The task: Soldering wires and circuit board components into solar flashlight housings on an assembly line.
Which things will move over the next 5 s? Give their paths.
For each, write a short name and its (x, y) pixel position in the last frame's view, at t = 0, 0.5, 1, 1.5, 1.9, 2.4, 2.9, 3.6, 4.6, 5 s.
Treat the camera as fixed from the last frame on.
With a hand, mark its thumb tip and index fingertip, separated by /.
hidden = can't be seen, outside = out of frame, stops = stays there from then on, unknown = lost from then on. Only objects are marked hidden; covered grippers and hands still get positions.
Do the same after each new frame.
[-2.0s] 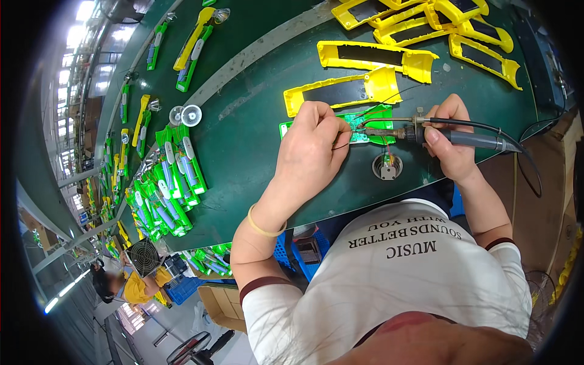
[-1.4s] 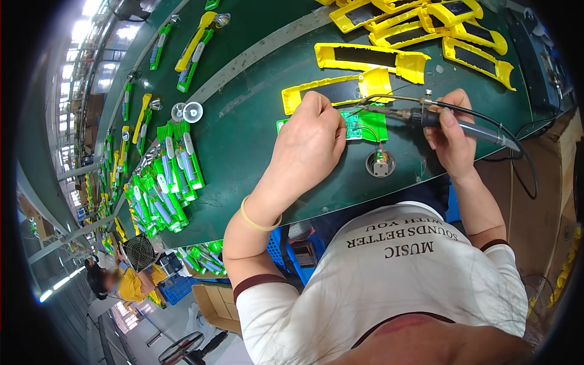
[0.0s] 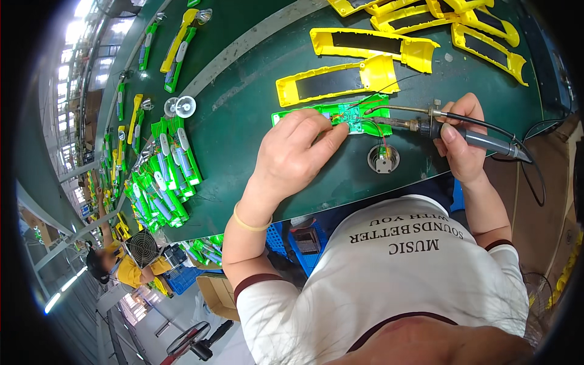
soldering iron with solder feeder: (461, 135) (453, 138) (461, 137) (451, 136) (476, 126) (493, 127) (493, 128) (462, 136) (463, 137) (478, 126)
green flashlight housing with circuit board: (334, 120) (336, 119) (334, 118) (334, 116) (333, 119) (334, 119) (328, 120) (325, 133) (326, 131) (320, 127)
yellow solar panel cover: (335, 82) (335, 82) (335, 82) (335, 82) (335, 82) (335, 82) (335, 82) (350, 106) (352, 104) (346, 99)
left hand: (329, 140)/(342, 129) (332, 137)/(340, 128) (333, 131)/(339, 127) (334, 128)/(339, 124) (336, 130)/(340, 125) (379, 91)/(375, 81) (366, 106)/(366, 99) (362, 112)/(360, 109) (361, 107)/(356, 106) (357, 103)/(351, 101)
right hand: (443, 130)/(453, 120) (421, 135)/(435, 125) (436, 129)/(447, 121) (422, 132)/(434, 124) (476, 118)/(472, 109) (502, 122)/(494, 115) (504, 125)/(496, 117) (447, 132)/(460, 122) (443, 130)/(454, 123) (474, 114)/(473, 108)

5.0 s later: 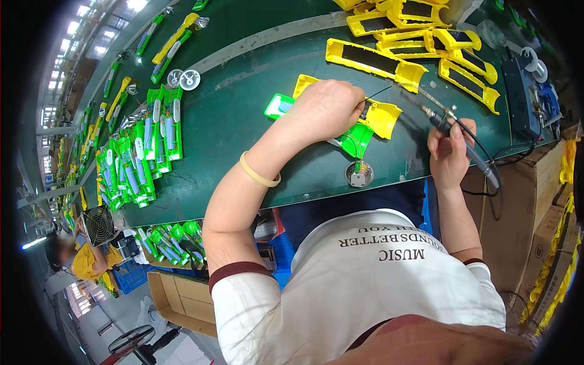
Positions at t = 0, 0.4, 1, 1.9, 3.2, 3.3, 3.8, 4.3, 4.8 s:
soldering iron with solder feeder: (456, 138) (428, 123) (432, 127) (407, 129) (456, 92) (466, 98) (449, 106) (440, 113) (436, 115)
green flashlight housing with circuit board: (319, 124) (317, 134) (333, 142) (323, 137) (323, 137) (323, 137) (323, 137) (323, 137) (278, 86)
yellow solar panel cover: (347, 105) (343, 116) (349, 116) (341, 110) (348, 115) (348, 115) (348, 115) (348, 115) (286, 69)
yellow solar panel cover: (374, 61) (374, 61) (374, 61) (374, 61) (371, 71) (370, 72) (369, 73) (367, 74) (373, 82)
left hand: (357, 109)/(352, 107) (350, 122)/(345, 120) (342, 134)/(338, 119) (311, 108)/(312, 104) (306, 110)/(308, 106) (305, 110)/(306, 106) (303, 110)/(305, 106) (308, 101)/(309, 92) (262, 97)/(256, 73)
right hand: (454, 127)/(453, 125) (409, 108)/(414, 106) (411, 113)/(417, 109) (377, 119)/(391, 118) (460, 84)/(455, 73) (469, 92)/(465, 80) (453, 108)/(442, 90) (442, 104)/(430, 89) (443, 112)/(432, 102)

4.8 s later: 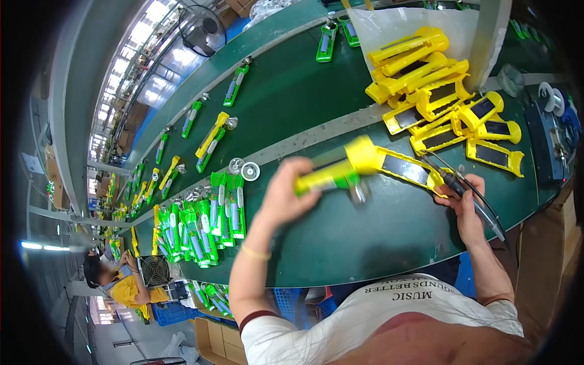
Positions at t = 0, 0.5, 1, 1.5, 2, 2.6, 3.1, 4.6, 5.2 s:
soldering iron with solder feeder: (464, 194) (460, 198) (461, 201) (454, 200) (480, 200) (464, 216) stops
green flashlight housing with circuit board: (330, 183) (264, 116) stops
yellow solar panel cover: (336, 165) (270, 96) stops
yellow solar panel cover: (410, 171) (407, 173) (406, 175) (393, 192) (372, 172) (380, 172) stops
green flashlight housing with circuit board: (327, 42) (327, 42) (315, 75) (383, 225) (376, 200) (388, 201) (387, 202) (392, 201) (394, 198)
left hand: (316, 189)/(310, 168) (325, 62)/(303, 46) (315, 111)/(300, 90) (365, 232)/(369, 207) (359, 207)/(366, 194) (381, 208)/(380, 204) (381, 206)/(380, 202) (376, 214)/(384, 206) (376, 214)/(392, 207)
right hand: (468, 192)/(460, 180) (465, 202)/(459, 187) (460, 204)/(453, 189) (461, 198)/(450, 184) (482, 194)/(478, 187) (452, 210)/(460, 205) (443, 213)/(454, 206) (462, 210)/(467, 209) (449, 212)/(458, 208)

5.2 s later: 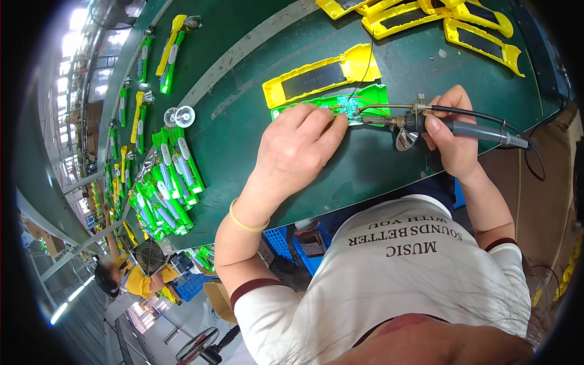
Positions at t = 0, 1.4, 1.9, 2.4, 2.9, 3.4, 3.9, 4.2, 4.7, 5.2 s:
soldering iron with solder feeder: (452, 128) (481, 107) (463, 97) (470, 89) (460, 66) (476, 85) (474, 84) (468, 94) (436, 105) (454, 107)
yellow solar panel cover: (320, 78) (320, 78) (340, 90) (343, 87) (357, 88) (373, 98) (383, 97) (379, 94) (361, 94) (362, 93)
green flashlight housing with circuit board: (334, 109) (332, 106) (353, 137) stops
left hand: (326, 132)/(343, 119) (347, 84)/(344, 79) (351, 96)/(349, 93) (355, 91)/(350, 89) (369, 91)/(364, 89) (386, 100)/(380, 99) (366, 97)/(353, 80) (323, 97)/(324, 93) (324, 98)/(323, 92) (318, 97)/(316, 91)
right hand: (428, 119)/(440, 113) (484, 97)/(479, 96) (439, 90)/(451, 86) (453, 77)/(459, 76) (446, 55)/(440, 50) (467, 72)/(459, 69) (466, 73)/(459, 69) (448, 86)/(454, 77) (404, 101)/(419, 92) (433, 98)/(440, 91)

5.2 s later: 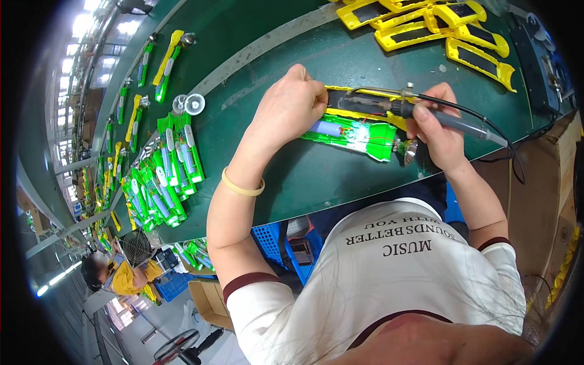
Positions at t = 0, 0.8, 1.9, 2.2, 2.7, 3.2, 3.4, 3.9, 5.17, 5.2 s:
soldering iron with solder feeder: (436, 116) (526, 125) (460, 110) (455, 109) (425, 109) (465, 111) (468, 107) (425, 142) (434, 142) (435, 141)
yellow solar panel cover: (358, 102) (197, 37) stops
yellow solar panel cover: (480, 62) (463, 85) (384, 79) (377, 82) (317, 109) (320, 104) stops
green flashlight housing with circuit board: hidden outside outside outside (314, 142) (315, 142) (314, 143) (319, 142) stops
left hand: (319, 104)/(318, 99) (317, 92)/(318, 82) outside/(210, 2) outside (290, 155)/(287, 127) (302, 147)/(311, 139) (320, 162)/(325, 153) (322, 147)/(322, 139) (325, 143)/(324, 138) (325, 143)/(325, 138)
right hand: (418, 107)/(425, 103) (532, 126)/(521, 104) (477, 116)/(459, 94) (471, 116)/(454, 95) (442, 106)/(418, 91) (478, 113)/(462, 98) (480, 107)/(463, 98) (411, 139)/(420, 130) (419, 138)/(428, 129) (421, 137)/(429, 129)

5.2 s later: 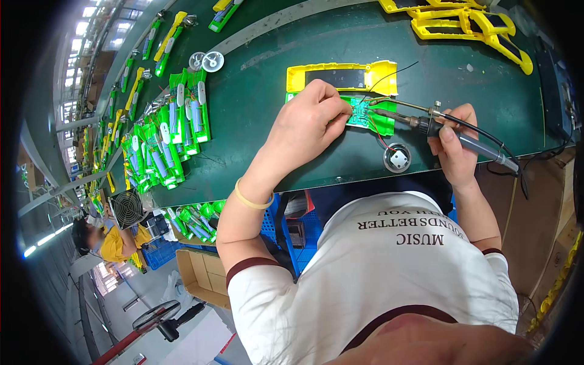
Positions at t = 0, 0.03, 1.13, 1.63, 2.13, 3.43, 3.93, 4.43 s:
soldering iron with solder feeder: (454, 135) (454, 135) (461, 139) (454, 141) (463, 138) (481, 145) (507, 140) (508, 135)
green flashlight housing with circuit board: (342, 112) (342, 112) (351, 109) (354, 108) (358, 108) hidden (396, 103) (392, 106)
left hand: (343, 117)/(343, 111) (343, 118)/(343, 112) (346, 125)/(357, 118) (347, 128)/(359, 121) (352, 128)/(364, 121) unknown
right hand: (439, 128)/(448, 122) (441, 127)/(449, 122) (448, 131)/(457, 127) (437, 138)/(450, 132) (452, 132)/(459, 127) (465, 137)/(473, 130) (506, 131)/(500, 123) (522, 134)/(509, 124)

